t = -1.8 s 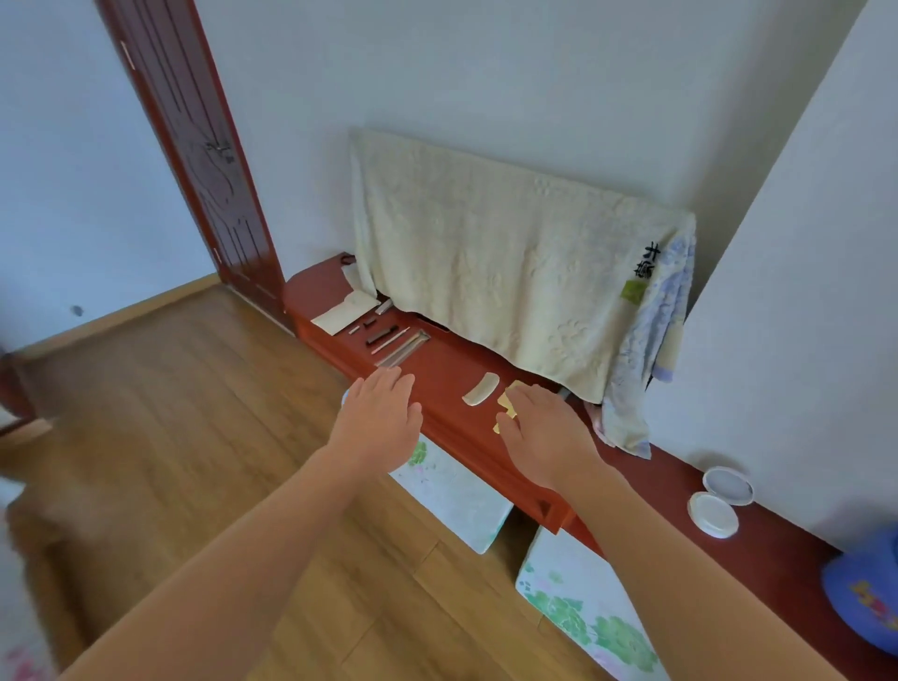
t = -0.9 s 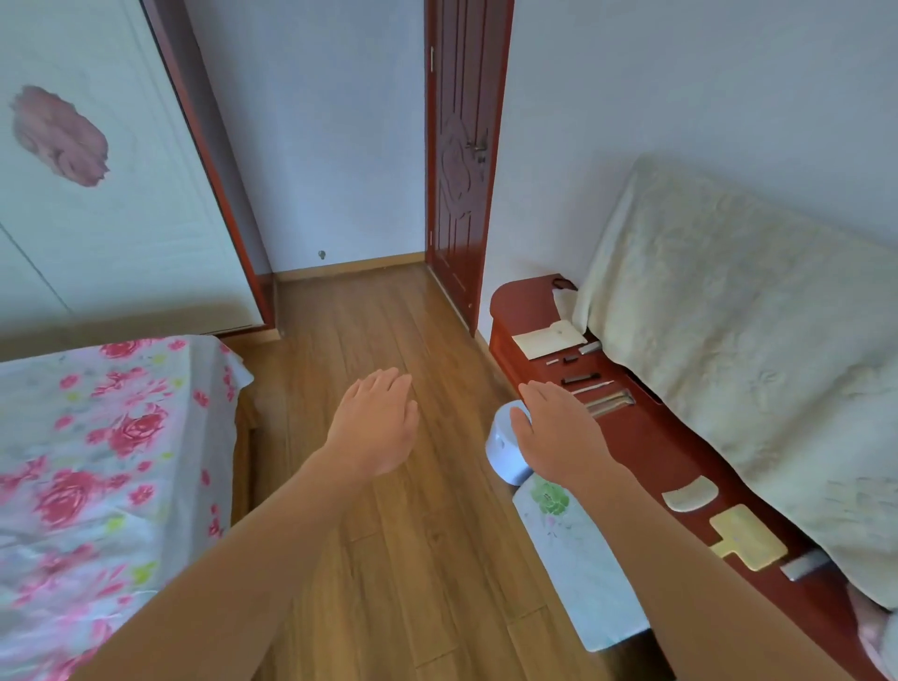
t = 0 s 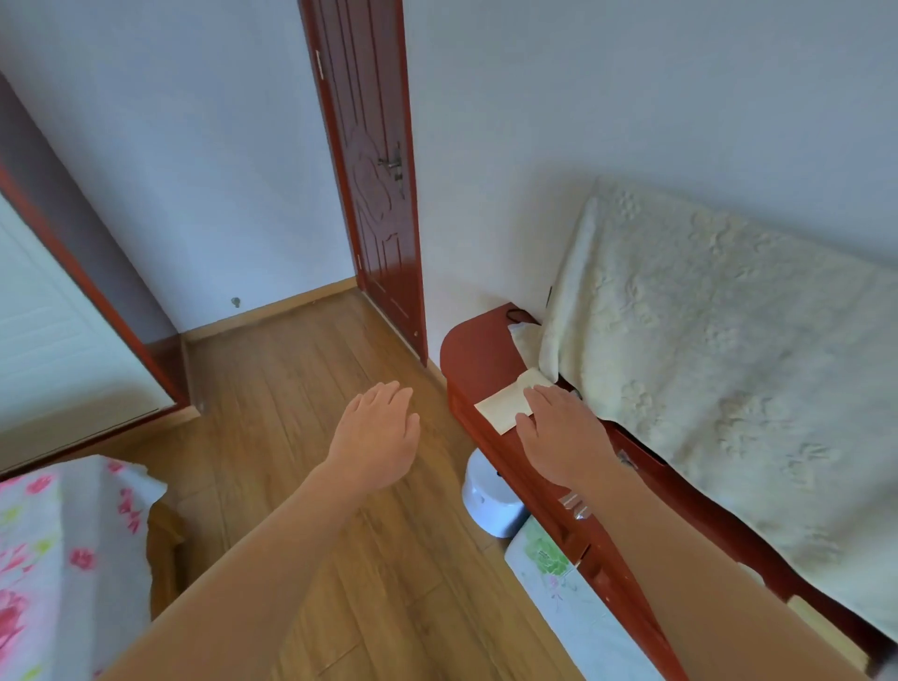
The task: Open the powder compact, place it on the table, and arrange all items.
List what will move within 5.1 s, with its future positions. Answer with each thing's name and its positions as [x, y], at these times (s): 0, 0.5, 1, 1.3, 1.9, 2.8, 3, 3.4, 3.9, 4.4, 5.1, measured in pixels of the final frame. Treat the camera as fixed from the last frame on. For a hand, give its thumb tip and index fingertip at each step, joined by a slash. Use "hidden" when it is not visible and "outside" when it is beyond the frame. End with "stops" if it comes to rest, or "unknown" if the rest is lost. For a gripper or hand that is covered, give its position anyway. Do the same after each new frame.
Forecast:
makeup brush in clear sleeve: [592, 480] [592, 480] [592, 480] [592, 480] [592, 480] [601, 467] [603, 465] [614, 470] [614, 465] [616, 458] [620, 423]
makeup brush in clear sleeve: [602, 490] [602, 490] [602, 490] [602, 490] [602, 490] [611, 480] [617, 484] [627, 490] [627, 484] [627, 478] [628, 457]
left hand: [414, 407]/[409, 381] [519, 353]/[519, 341] [580, 377]/[579, 378] [588, 407]/[589, 403] [600, 463]/[604, 453] [596, 479]/[602, 477] [599, 479]/[605, 473] [610, 487]/[616, 477] [607, 488]/[614, 476] [609, 488]/[614, 476] [594, 460]/[598, 444]
right hand: [523, 414]/[526, 397] [611, 381]/[620, 374] [648, 434]/[663, 431] [648, 459]/[659, 457] [620, 481]/[630, 484] [612, 487]/[617, 485] [617, 497]/[622, 494] [624, 504]/[631, 502] [624, 503]/[629, 500] [621, 499]/[628, 499] [617, 477]/[624, 477]

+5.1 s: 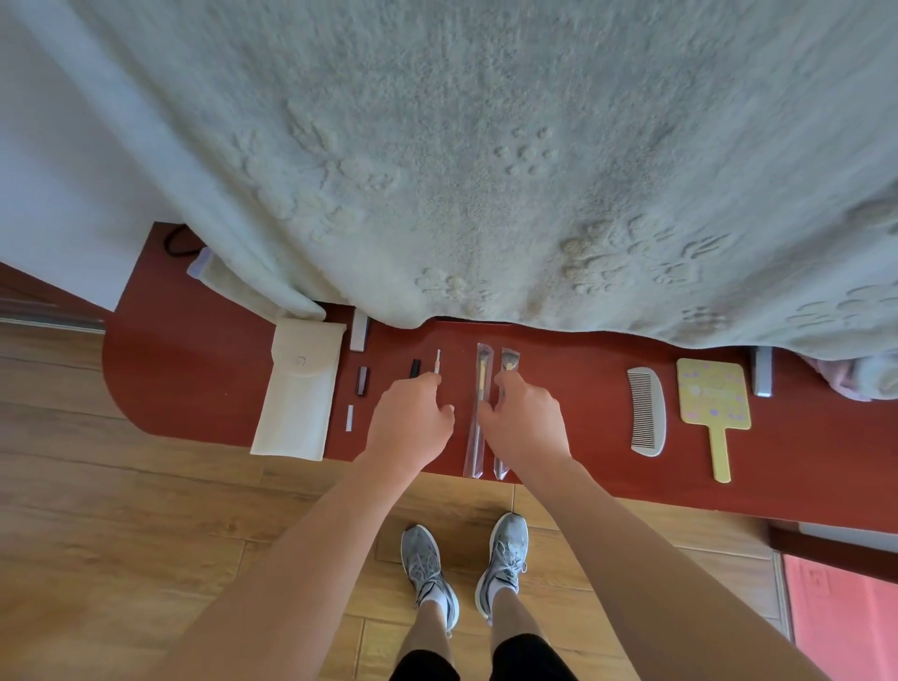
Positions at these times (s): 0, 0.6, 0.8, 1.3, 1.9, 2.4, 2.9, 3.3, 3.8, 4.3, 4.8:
makeup brush in clear sleeve: [505, 407] [503, 384] stops
dark makeup pen: [414, 371] [398, 384] [399, 385] [413, 387] [435, 389] [439, 390] [439, 391] [438, 393] [424, 416] stops
thin white makeup pencil: [438, 364] [430, 400] [431, 401] [446, 399] [462, 402] [462, 403] [460, 404] [459, 405] [454, 445] stops
left hand: [453, 397]/[441, 365] [412, 389]/[402, 367] [413, 394]/[407, 373] [426, 395]/[420, 376] [442, 397]/[436, 379] [445, 397]/[440, 380] [444, 399]/[442, 382] [445, 401]/[444, 387] [416, 392]/[405, 370] [362, 409]/[351, 375] [355, 425]/[355, 387]
right hand: [490, 398]/[494, 384] [432, 395]/[443, 382] [428, 398]/[439, 384] [447, 404]/[453, 392] [464, 404]/[467, 394] [463, 405]/[467, 394] [462, 406]/[466, 398] [461, 406]/[465, 402] [457, 394]/[462, 376] [382, 395]/[394, 354] [362, 393]/[372, 348]

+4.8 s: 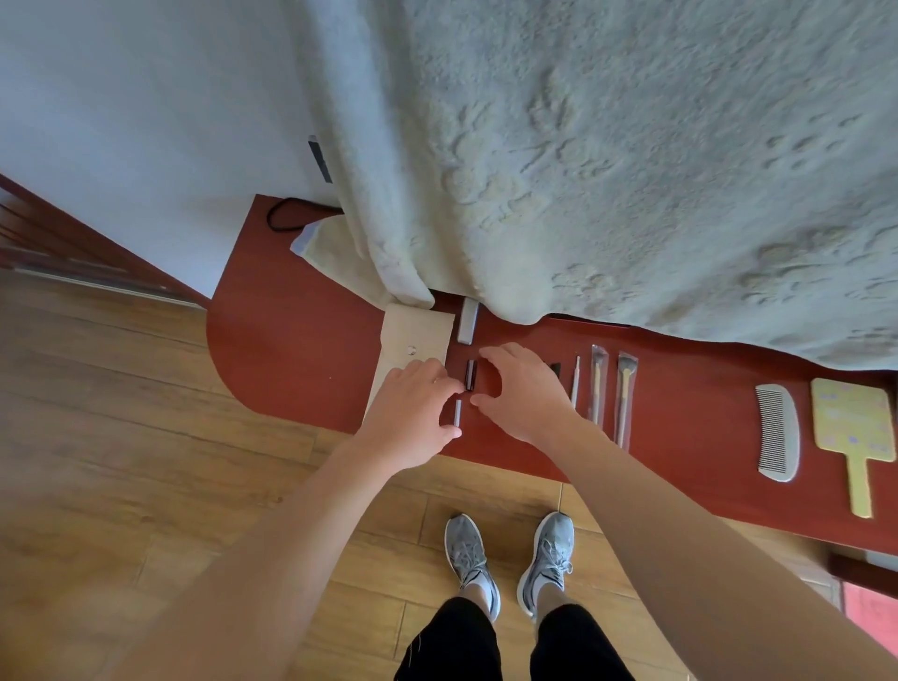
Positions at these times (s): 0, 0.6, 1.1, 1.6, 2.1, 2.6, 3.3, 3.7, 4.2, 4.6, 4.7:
short dark pen cap: [470, 375] [470, 373] [499, 370] [532, 377] stops
small white pencil cap: [457, 413] [457, 412] [483, 418] [519, 429] [530, 433] stops
left hand: [465, 421]/[463, 382] [468, 421]/[463, 388] [493, 423]/[489, 394] [528, 435]/[526, 406] [539, 439]/[536, 408] [539, 438]/[536, 406] [538, 437]/[535, 404] [536, 437]/[534, 402] [534, 436]/[531, 399] [530, 434]/[527, 393] [528, 432]/[525, 390]
right hand: [472, 389]/[481, 342] [468, 382]/[472, 344] [498, 380]/[500, 344] [530, 390]/[532, 353] [537, 390]/[539, 355] [537, 391]/[538, 355] [539, 393]/[541, 355] [538, 393]/[543, 353] [539, 394]/[545, 352] stops

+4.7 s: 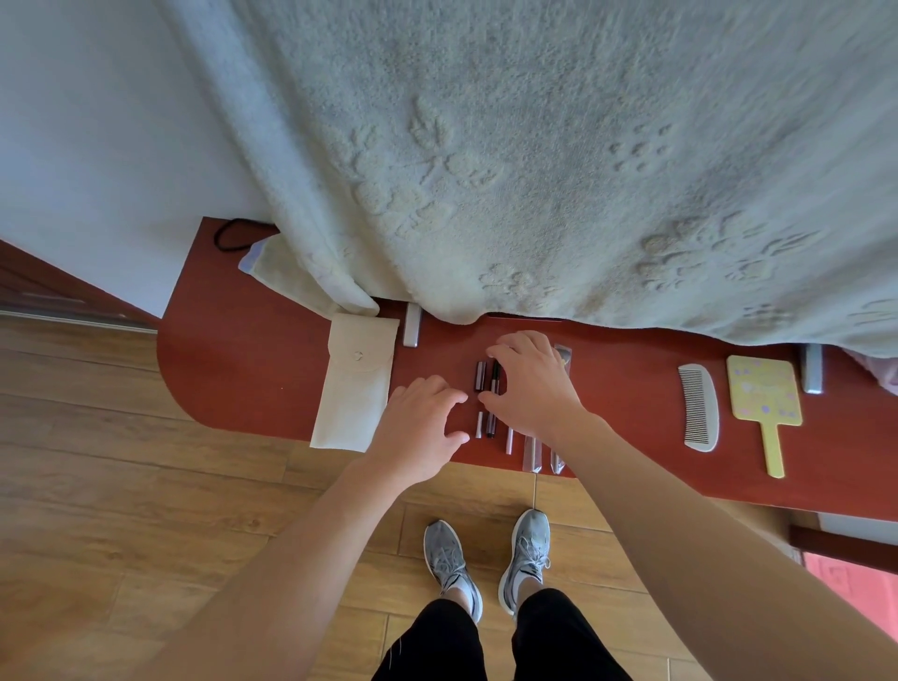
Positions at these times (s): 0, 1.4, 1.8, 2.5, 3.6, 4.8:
cream flap pouch: [355, 382] [358, 378] [359, 378] [392, 379] [445, 376] [446, 379]
left hand: [470, 424]/[466, 385] [391, 398]/[353, 358] [393, 399]/[355, 358] [412, 396]/[378, 355] [464, 392]/[433, 352] [461, 395]/[438, 359]
right hand: [482, 388]/[488, 345] [573, 441]/[585, 385] stops

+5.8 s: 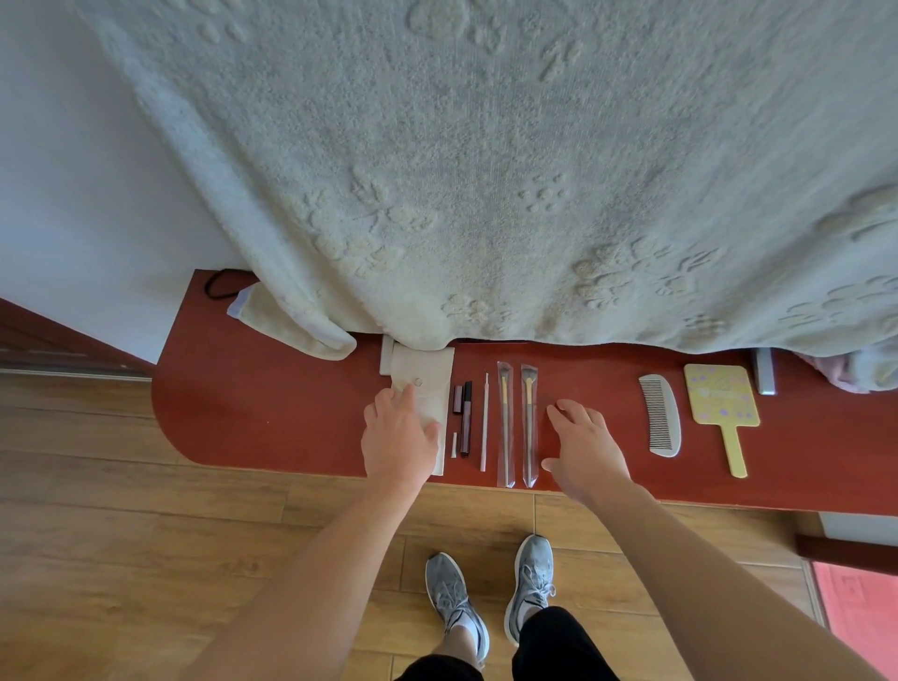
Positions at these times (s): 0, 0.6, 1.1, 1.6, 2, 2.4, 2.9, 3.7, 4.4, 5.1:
white comb: [661, 416] [661, 416] [661, 416] [661, 416] [661, 416] [661, 416] [661, 416] [675, 416] [664, 408] [584, 411]
yellow hand mirror: [723, 406] [723, 406] [723, 406] [723, 406] [723, 406] [723, 406] [723, 406] [725, 405] [720, 404] [651, 405]
left hand: [432, 420]/[411, 383] [431, 420]/[410, 386] [431, 421]/[410, 386] [432, 421]/[408, 387] [433, 418]/[404, 384] [437, 411]/[414, 371] [538, 418]/[517, 359] [681, 437]/[650, 388] [682, 435]/[663, 400] [602, 436]/[583, 399]
right hand: [542, 450]/[552, 396] [542, 451]/[552, 397] [542, 450]/[552, 396] [543, 451]/[552, 397] [542, 449]/[551, 395] [548, 452]/[556, 400] [634, 448]/[654, 401] [732, 447]/[747, 420] [735, 445]/[730, 410] [662, 446]/[658, 411]

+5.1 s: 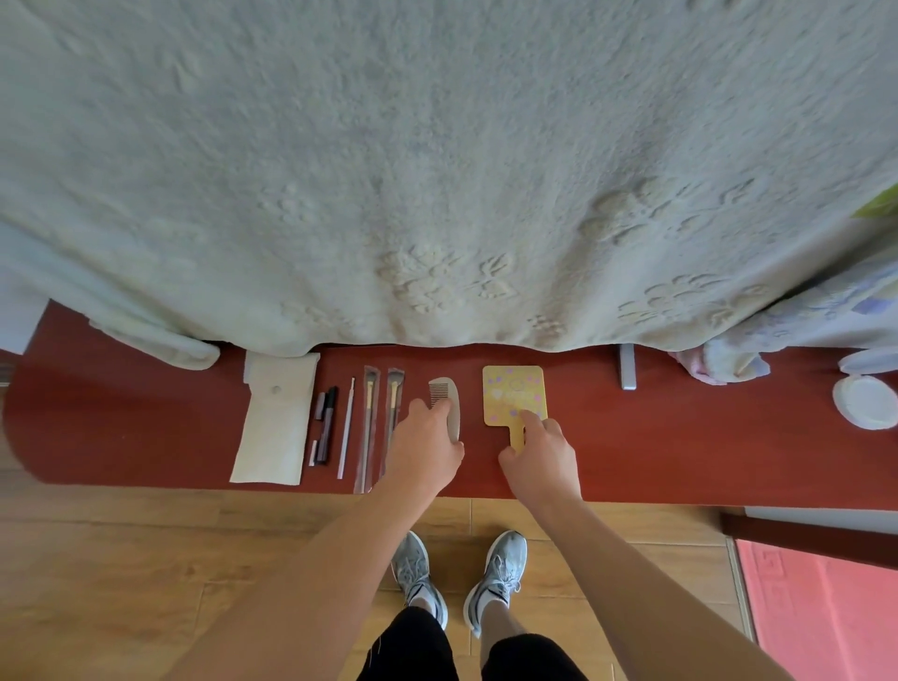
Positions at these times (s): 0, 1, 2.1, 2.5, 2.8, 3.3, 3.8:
yellow hand mirror: [514, 404] [494, 405] stops
left hand: [461, 438]/[447, 401] [450, 434]/[436, 396] [449, 432]/[435, 392] [448, 433]/[434, 392] [452, 432]/[436, 390] [454, 424]/[435, 386] [469, 403]/[453, 361]
right hand: [515, 446]/[519, 410] [494, 446]/[500, 412] [495, 445]/[502, 412] [494, 445]/[503, 410] [491, 444]/[503, 409] [492, 436]/[507, 406] [515, 417]/[534, 396]

